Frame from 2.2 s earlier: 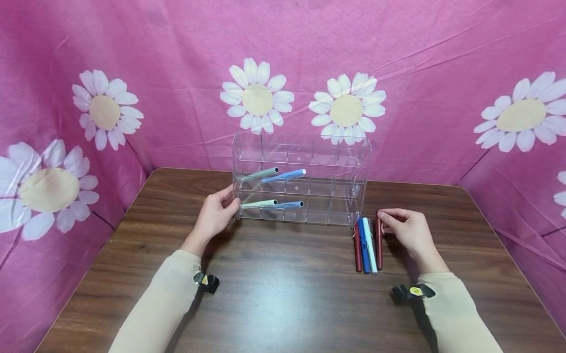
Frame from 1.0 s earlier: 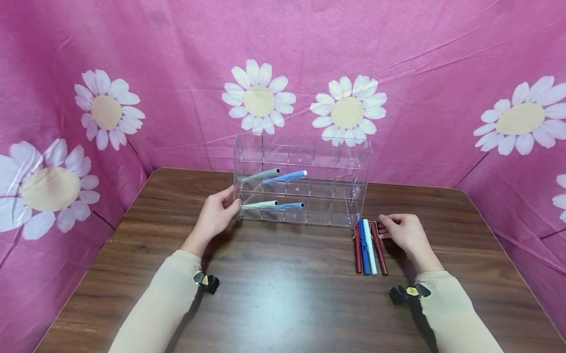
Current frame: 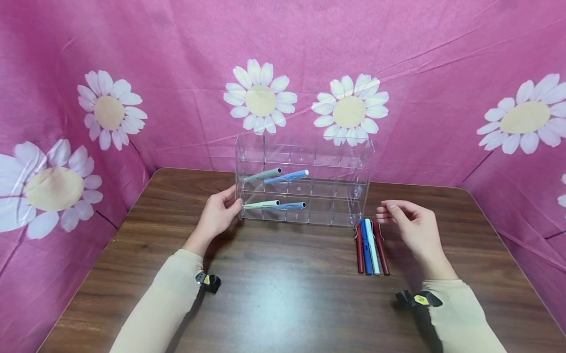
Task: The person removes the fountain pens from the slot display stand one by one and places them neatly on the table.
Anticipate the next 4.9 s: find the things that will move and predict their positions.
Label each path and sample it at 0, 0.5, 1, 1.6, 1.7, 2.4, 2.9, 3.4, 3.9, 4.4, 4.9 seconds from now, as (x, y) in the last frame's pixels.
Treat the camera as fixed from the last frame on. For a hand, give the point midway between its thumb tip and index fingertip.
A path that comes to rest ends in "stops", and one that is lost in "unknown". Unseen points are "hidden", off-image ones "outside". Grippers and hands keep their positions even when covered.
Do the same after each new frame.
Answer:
grey-blue fountain pen: (287, 206) (287, 206) (287, 206) (287, 206) (287, 206) (287, 206) (289, 206) (302, 201) (320, 200) (350, 211) (372, 220)
right hand: (392, 205) (380, 202) (362, 200) (338, 203) (333, 203) (309, 205) (306, 205) (327, 195) (348, 190) (374, 189) (392, 192)

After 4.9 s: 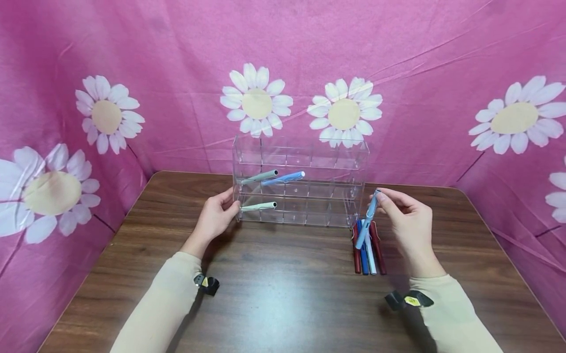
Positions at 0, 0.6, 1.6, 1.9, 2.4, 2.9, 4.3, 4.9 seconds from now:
grey-blue fountain pen: (367, 220) (382, 231) (385, 245) (384, 246) (380, 246) (379, 239) stops
right hand: (387, 192) (392, 200) (390, 218) (390, 222) (391, 226) (396, 220) (352, 183) (329, 178)

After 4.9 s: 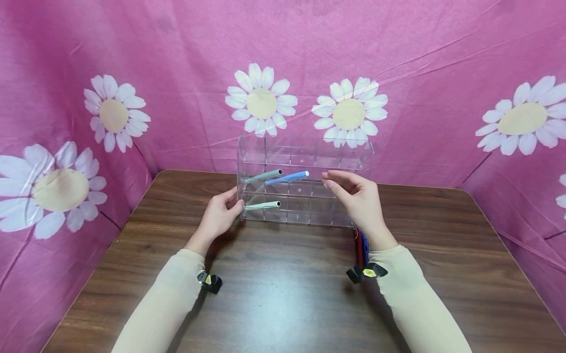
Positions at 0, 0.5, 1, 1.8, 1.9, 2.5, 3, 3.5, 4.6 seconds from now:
light blue fountain pen with white end: (288, 177) (288, 177) (288, 177) (300, 174) (304, 173) (322, 175) (337, 186) (353, 200) (386, 227)
right hand: (334, 178) (317, 174) (309, 174) (325, 167) (329, 166) (351, 163) (364, 166) (377, 175) (401, 194)

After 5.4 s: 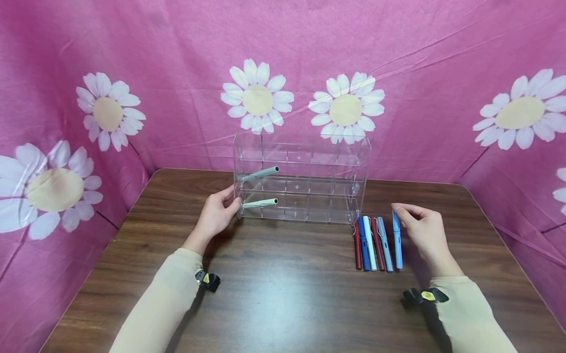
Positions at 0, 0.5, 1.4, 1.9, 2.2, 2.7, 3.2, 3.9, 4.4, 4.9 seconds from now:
right hand: (402, 206) (396, 214) (396, 221) (399, 222) (402, 225) (396, 210) (379, 201) (349, 195) (332, 195) (311, 196)

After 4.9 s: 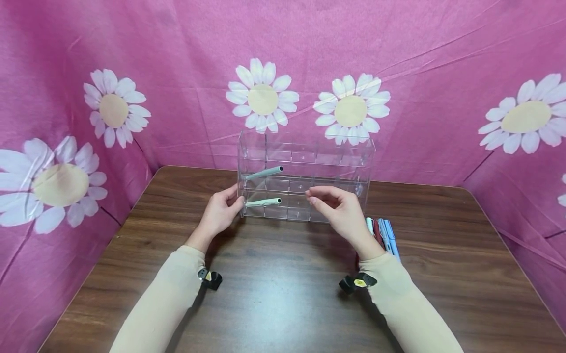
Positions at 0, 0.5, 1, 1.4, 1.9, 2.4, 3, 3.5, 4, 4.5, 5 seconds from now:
pale green fountain pen: (264, 202) (264, 202) (264, 202) (264, 202) (266, 199) (275, 192) (296, 195) (315, 198) (337, 203) (357, 215) (381, 221)
right hand: (315, 196) (297, 197) (284, 199) (279, 202) (283, 196) (298, 185) (321, 178) (338, 175) (358, 172) (373, 182) (393, 187)

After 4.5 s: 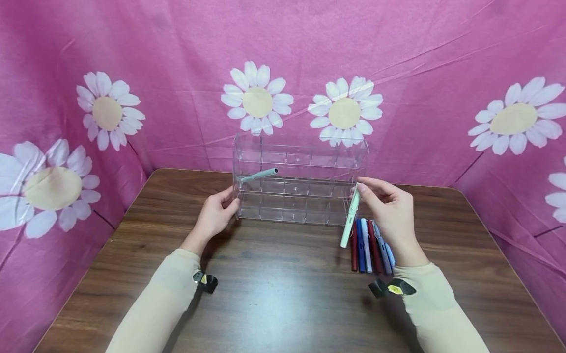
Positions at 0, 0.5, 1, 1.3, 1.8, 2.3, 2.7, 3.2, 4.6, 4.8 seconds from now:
pale green fountain pen: (351, 216) (375, 221) (392, 233) (397, 238) (397, 245) (393, 246) (394, 246) (391, 236) stops
right hand: (367, 182) (386, 188) (397, 199) (402, 206) (400, 217) (397, 222) (399, 222) (402, 214) (343, 183) (335, 183)

